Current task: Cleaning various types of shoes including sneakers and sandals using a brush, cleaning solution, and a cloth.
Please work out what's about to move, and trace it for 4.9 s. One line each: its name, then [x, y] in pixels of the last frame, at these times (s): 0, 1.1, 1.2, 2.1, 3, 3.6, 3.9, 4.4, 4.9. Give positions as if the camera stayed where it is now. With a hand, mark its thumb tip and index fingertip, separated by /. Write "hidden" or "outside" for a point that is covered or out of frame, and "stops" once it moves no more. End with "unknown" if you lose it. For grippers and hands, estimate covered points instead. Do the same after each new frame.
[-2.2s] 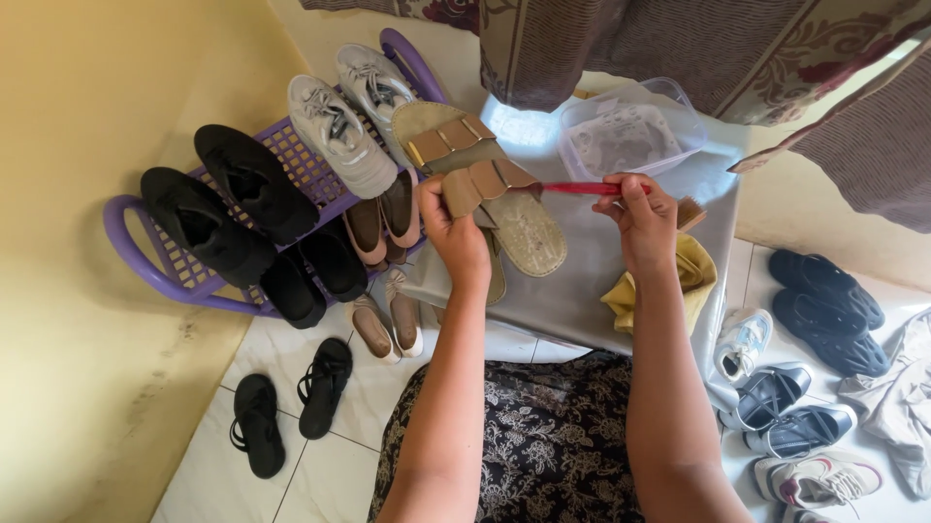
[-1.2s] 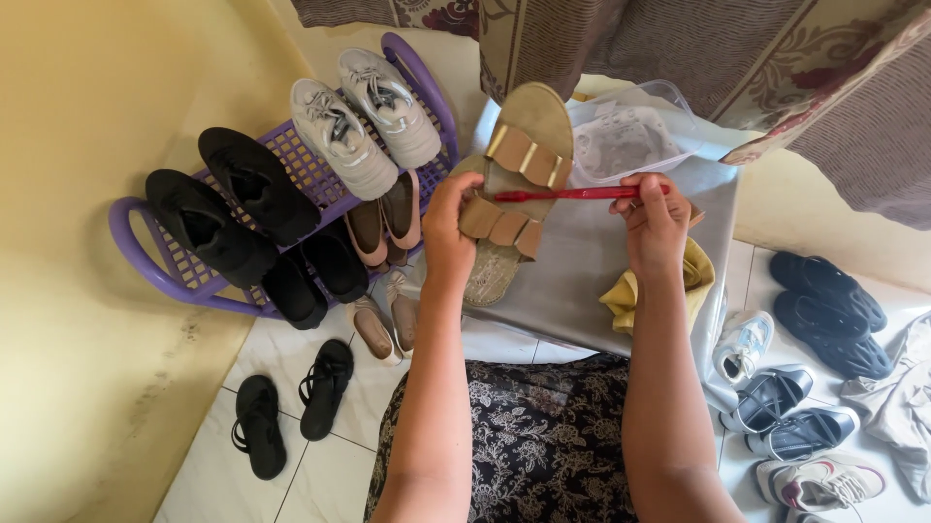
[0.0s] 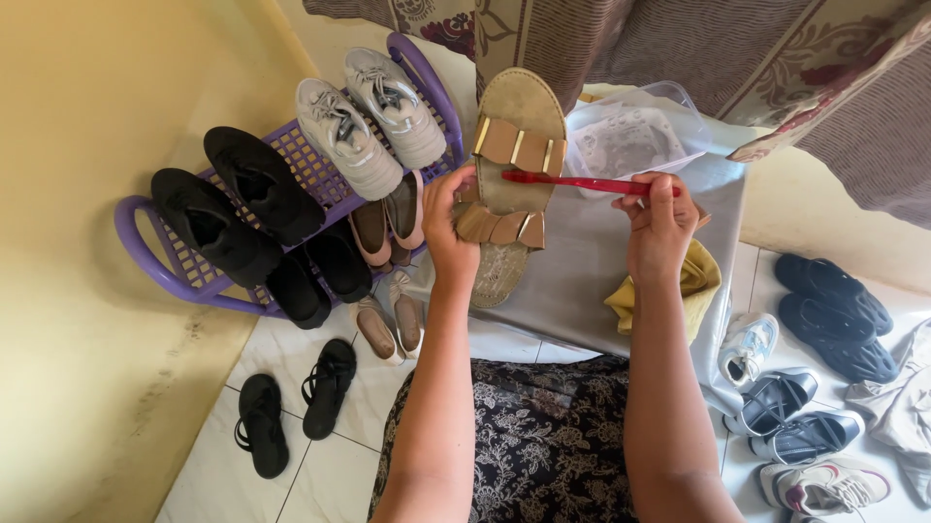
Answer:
tan two-strap sandal: [511, 187] [525, 197] [525, 194] [496, 184] [503, 190] [491, 191] stops
red toothbrush: [589, 183] [599, 207] [593, 189] [651, 169] [609, 166] [636, 164] [635, 162] [606, 167] [607, 160]
left hand: [495, 196]/[474, 168] [511, 200]/[490, 164] [509, 200]/[486, 164] [475, 184]/[471, 168] [465, 185]/[476, 179] [454, 188]/[462, 180] [446, 187]/[457, 182] [447, 188]/[462, 189] [443, 183]/[461, 174]
right hand: [668, 177]/[640, 181] [664, 178]/[637, 190] [669, 177]/[638, 184] [720, 175]/[698, 177] [640, 178]/[632, 169] [679, 178]/[672, 168] [675, 177]/[667, 169] [637, 186]/[644, 167] [669, 301]/[673, 280]

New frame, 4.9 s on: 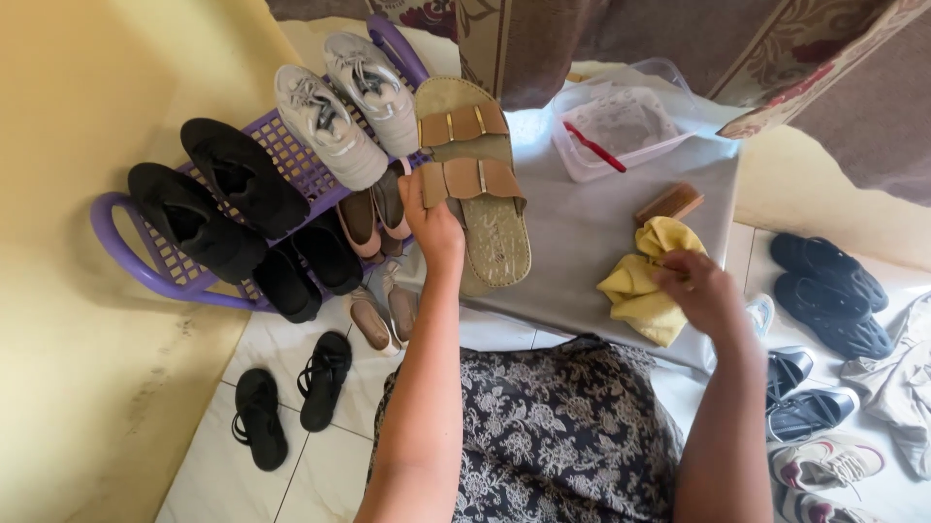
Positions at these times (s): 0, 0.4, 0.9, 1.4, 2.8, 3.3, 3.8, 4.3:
tan two-strap sandal: [474, 179] [522, 196] [531, 214] [563, 231] [560, 228] [567, 227] stops
yellow cloth: [650, 282] [670, 272] [704, 301] [691, 312] [626, 301] [639, 310] [627, 299] [636, 294]
left hand: [425, 173]/[443, 163] [495, 193]/[492, 183] [550, 225]/[533, 216] [571, 226]/[545, 206] [567, 225]/[550, 213] stops
right hand: [660, 284]/[664, 263] [672, 290]/[713, 276] [750, 294]/[756, 252] [812, 286]/[804, 280] [575, 274]/[560, 266] [599, 280]/[586, 265] [583, 275]/[572, 259] [595, 256]/[588, 240]

